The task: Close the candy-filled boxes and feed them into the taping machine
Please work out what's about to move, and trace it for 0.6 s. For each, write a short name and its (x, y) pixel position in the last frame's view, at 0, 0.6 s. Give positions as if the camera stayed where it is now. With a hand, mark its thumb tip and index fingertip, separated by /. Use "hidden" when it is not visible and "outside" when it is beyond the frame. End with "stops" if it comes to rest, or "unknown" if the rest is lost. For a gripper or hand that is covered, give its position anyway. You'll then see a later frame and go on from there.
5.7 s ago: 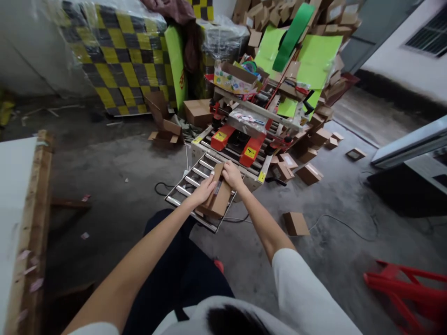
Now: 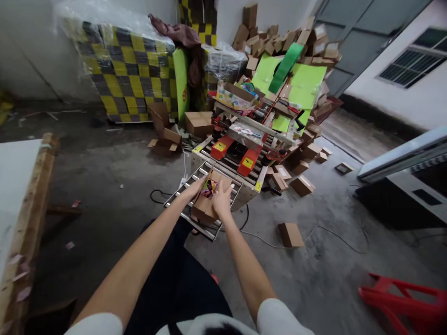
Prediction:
right hand: (216, 192)/(222, 179) (213, 192)/(211, 184)

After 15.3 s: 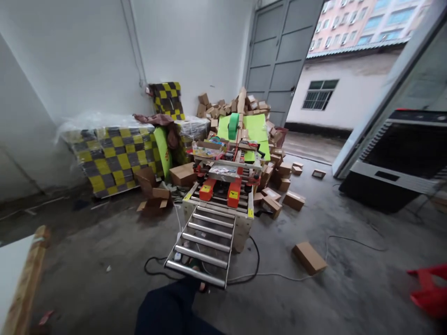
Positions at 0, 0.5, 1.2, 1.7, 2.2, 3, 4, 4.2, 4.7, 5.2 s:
candy-filled cardboard box: hidden (126, 260) (219, 233) (216, 235) (216, 236) (217, 229) (215, 233) (218, 232) (218, 234) (218, 237)

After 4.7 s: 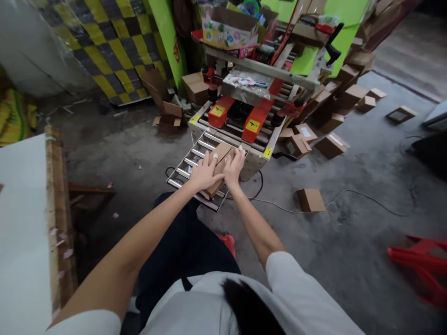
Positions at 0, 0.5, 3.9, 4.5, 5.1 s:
left hand: (223, 176)/(216, 158) (206, 174)/(212, 168) (197, 173)/(184, 159) (212, 167)/(220, 156) (213, 179)/(201, 161)
right hand: (230, 158)/(235, 148) (202, 187)/(210, 163) (236, 168)/(238, 168) (226, 170)/(229, 159) (219, 174)/(212, 174)

